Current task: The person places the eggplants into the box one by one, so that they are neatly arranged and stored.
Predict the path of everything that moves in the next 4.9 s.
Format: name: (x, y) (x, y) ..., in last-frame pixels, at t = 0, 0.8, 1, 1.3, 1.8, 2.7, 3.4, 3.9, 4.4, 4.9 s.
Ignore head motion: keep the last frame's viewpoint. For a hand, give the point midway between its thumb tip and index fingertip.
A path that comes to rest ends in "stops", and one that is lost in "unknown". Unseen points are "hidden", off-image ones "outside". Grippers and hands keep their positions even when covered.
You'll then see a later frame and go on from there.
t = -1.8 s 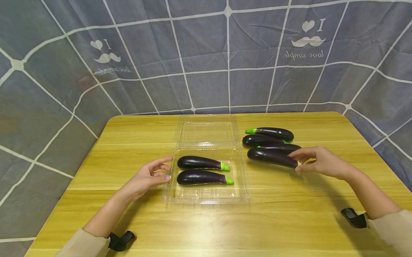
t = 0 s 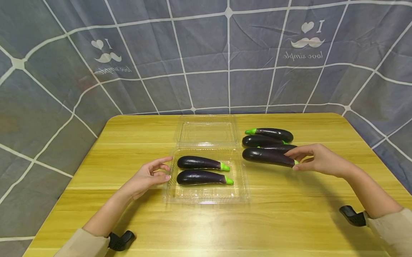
purple eggplant with green stem: (268, 156) (257, 157) (255, 158) (249, 159) (242, 161) (231, 164) (217, 168) (207, 175) (202, 182) (201, 186)
right hand: (287, 162) (275, 162) (273, 162) (267, 163) (260, 164) (249, 167) (235, 169) (225, 174) (219, 180) (216, 184)

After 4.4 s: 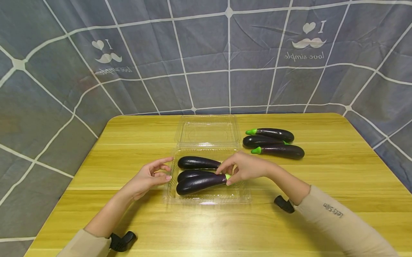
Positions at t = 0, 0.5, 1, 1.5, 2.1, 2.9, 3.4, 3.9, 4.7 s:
right hand: (219, 180) (217, 185) (217, 184) (223, 177) (240, 165) (278, 150) (293, 148) (298, 147) (300, 147)

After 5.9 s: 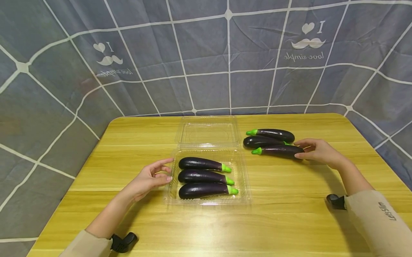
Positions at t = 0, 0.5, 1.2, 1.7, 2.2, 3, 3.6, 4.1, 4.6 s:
purple eggplant with green stem: (279, 151) (280, 150) (280, 151) (282, 153) (283, 153) (281, 152) (279, 150) (275, 151) (268, 151)
right hand: (294, 150) (293, 150) (294, 152) (295, 153) (297, 153) (296, 152) (295, 150) (289, 150) (283, 150)

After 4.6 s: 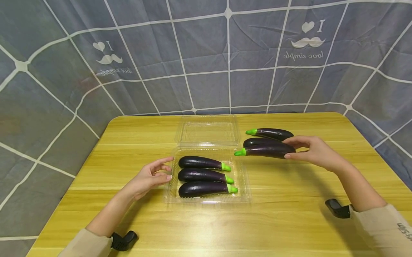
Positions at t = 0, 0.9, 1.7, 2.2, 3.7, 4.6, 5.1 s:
purple eggplant with green stem: (267, 150) (253, 152) (237, 156) (227, 156) (212, 154) (208, 156) (206, 156)
right hand: (282, 149) (267, 152) (252, 155) (241, 154) (224, 152) (221, 155) (220, 156)

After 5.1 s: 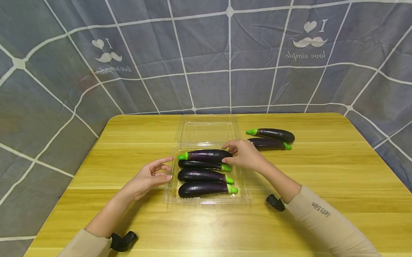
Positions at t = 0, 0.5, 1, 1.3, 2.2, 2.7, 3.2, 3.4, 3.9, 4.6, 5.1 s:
right hand: (220, 156) (224, 153) (234, 150) (241, 151) (273, 148) (284, 145) (285, 145) (284, 144) (281, 144) (280, 145) (277, 146)

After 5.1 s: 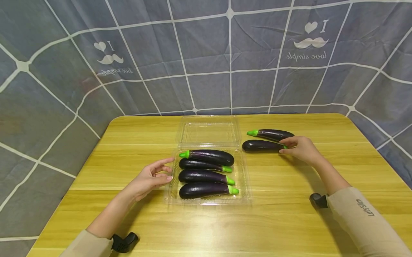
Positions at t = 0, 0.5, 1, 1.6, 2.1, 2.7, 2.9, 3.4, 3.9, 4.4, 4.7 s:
purple eggplant with green stem: (264, 146) (263, 146) (262, 146) (264, 146) (267, 146) (268, 147) (269, 147) (271, 147) (272, 147) (262, 149) (257, 151)
right hand: (278, 147) (277, 149) (276, 148) (278, 150) (281, 151) (283, 151) (285, 152) (287, 152) (287, 153) (279, 154) (272, 156)

